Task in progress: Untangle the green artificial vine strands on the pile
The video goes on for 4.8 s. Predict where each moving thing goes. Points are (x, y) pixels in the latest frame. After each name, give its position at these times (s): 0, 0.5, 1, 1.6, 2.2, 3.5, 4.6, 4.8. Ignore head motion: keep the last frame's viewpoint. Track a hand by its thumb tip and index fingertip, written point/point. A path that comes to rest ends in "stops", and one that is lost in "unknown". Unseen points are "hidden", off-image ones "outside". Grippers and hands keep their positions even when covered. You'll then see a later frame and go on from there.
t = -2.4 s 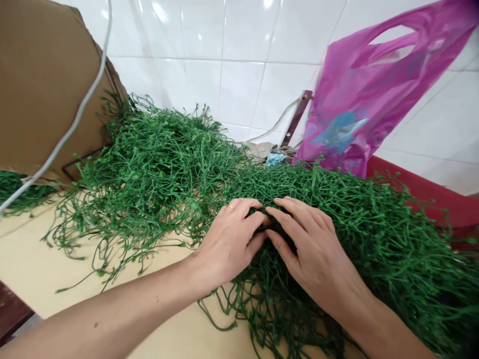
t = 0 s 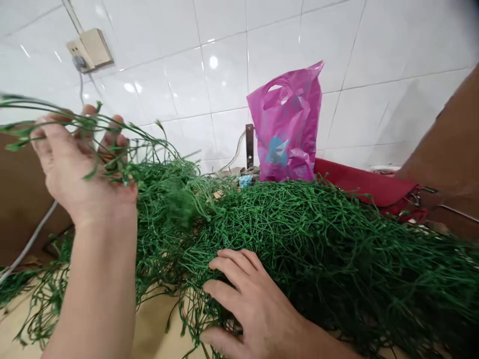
bunch of green artificial vine strands: (105, 140) (223, 187) (235, 190) (256, 177) (245, 171) (249, 177) (242, 161) (246, 174)
left hand: (75, 104)/(98, 112) (193, 151)/(206, 153) (199, 162)/(202, 158) (237, 160)/(256, 154) (229, 160)/(227, 179) (246, 171)/(245, 178) (230, 160)/(227, 146) (244, 173)/(247, 162)
right hand: (203, 327)/(207, 294) (256, 214)/(270, 183) (267, 211)/(277, 229) (277, 164)/(267, 162) (271, 156)/(271, 154) (251, 163)/(252, 168) (252, 163)/(250, 163) (251, 164)/(250, 167)

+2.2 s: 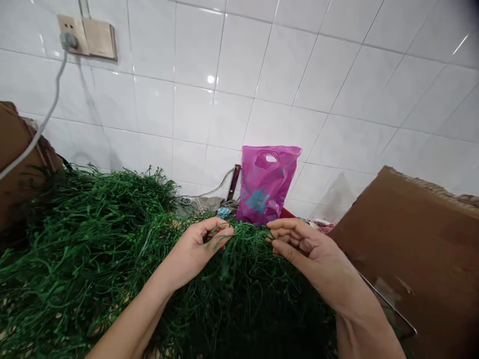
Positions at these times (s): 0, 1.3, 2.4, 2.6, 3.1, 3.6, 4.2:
bunch of green artificial vine strands: (247, 242) (250, 248) (246, 232) (248, 246) (246, 251) (246, 273) (247, 270)
left hand: (237, 232)/(228, 244) (249, 244)/(244, 244) (238, 231)/(234, 213) (247, 245)/(249, 233) (244, 249)/(237, 263) (249, 250)/(248, 256) (246, 257)/(246, 252)
right hand: (271, 239)/(267, 227) (254, 236)/(251, 236) (254, 236)/(251, 234) (253, 238)/(252, 240) (254, 240)/(251, 248) (305, 226)/(299, 226) (258, 254)/(251, 253)

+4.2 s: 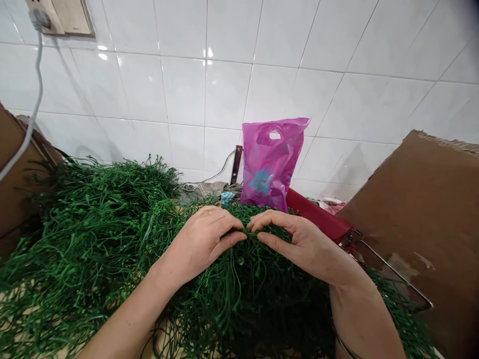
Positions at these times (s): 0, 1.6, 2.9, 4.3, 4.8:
bunch of green artificial vine strands: (245, 249) (244, 246) (246, 235) (240, 238) (236, 235)
left hand: (245, 236)/(244, 232) (246, 223)/(247, 225) (232, 221)/(239, 218) (228, 221)/(237, 224) (225, 223)/(232, 222)
right hand: (257, 233)/(249, 232) (308, 206)/(303, 206) (262, 210)/(257, 216) (245, 231)/(241, 223) (244, 219)/(239, 221)

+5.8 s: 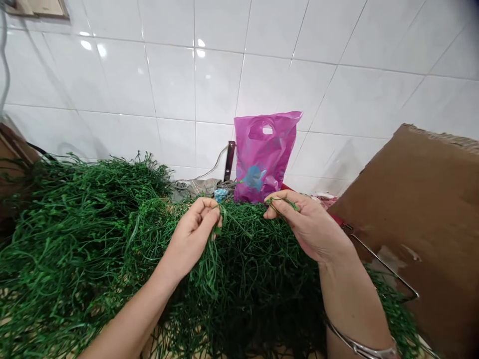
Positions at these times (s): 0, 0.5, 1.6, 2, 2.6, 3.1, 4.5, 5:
bunch of green artificial vine strands: (216, 237) (234, 230) (292, 279) (229, 244) (233, 231) (247, 228) (267, 260) (222, 235)
left hand: (218, 206)/(219, 214) (233, 211)/(231, 207) (285, 280)/(266, 298) (236, 219)/(229, 218) (241, 227)/(224, 211) (240, 229)/(247, 233) (246, 249)/(251, 262) (234, 209)/(227, 206)
right hand: (268, 199)/(265, 204) (238, 213)/(236, 215) (269, 196)/(270, 198) (311, 193)/(304, 191) (247, 210)/(244, 216) (254, 211)/(257, 221) (291, 196)/(292, 201) (239, 214)/(243, 224)

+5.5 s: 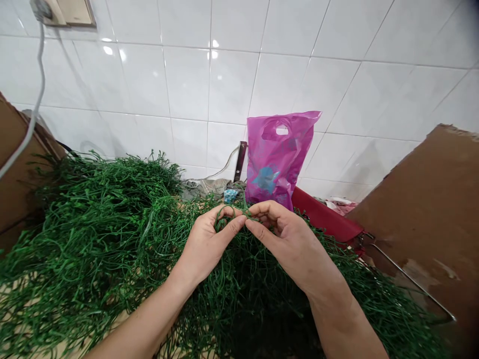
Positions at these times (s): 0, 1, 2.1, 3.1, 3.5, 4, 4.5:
bunch of green artificial vine strands: (236, 234) (236, 238) (231, 239) (229, 244) (226, 247) (231, 231) (239, 229)
left hand: (244, 215)/(242, 220) (250, 217)/(238, 229) (244, 219)/(242, 213) (237, 226)/(232, 231) (237, 227)/(228, 232) (235, 212)/(236, 210) (258, 238)/(233, 215)
right hand: (249, 218)/(245, 217) (251, 215)/(244, 215) (246, 220)/(239, 223) (243, 227)/(236, 224) (239, 230)/(235, 238) (271, 206)/(270, 204) (244, 224)/(240, 226)

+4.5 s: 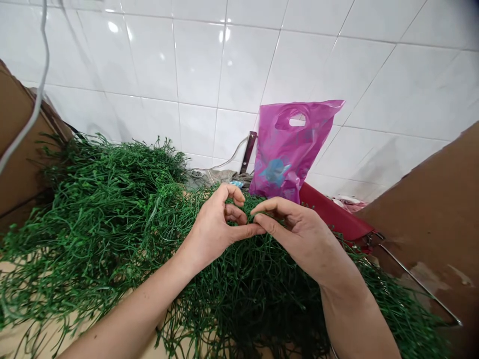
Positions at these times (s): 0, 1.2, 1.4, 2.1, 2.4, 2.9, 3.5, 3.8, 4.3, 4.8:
bunch of green artificial vine strands: (247, 219) (264, 210) (254, 209) (256, 204) (247, 203) (240, 203) (249, 208) (250, 208) (250, 207) (254, 209)
left hand: (267, 229)/(241, 205) (255, 210)/(255, 195) (255, 217)/(257, 198) (244, 198)/(246, 199) (236, 191)/(241, 198) (229, 182)/(230, 194) (247, 207)/(252, 203) (248, 204)/(254, 200) (249, 208)/(243, 193) (249, 209)/(250, 204)
right hand: (254, 214)/(248, 216) (281, 194)/(274, 192) (282, 198)/(273, 191) (278, 194)/(278, 190) (271, 201)/(267, 206) (271, 201)/(266, 205) (282, 198)/(271, 202) (280, 204)/(262, 187) (265, 202)/(263, 206) (257, 204)/(251, 209)

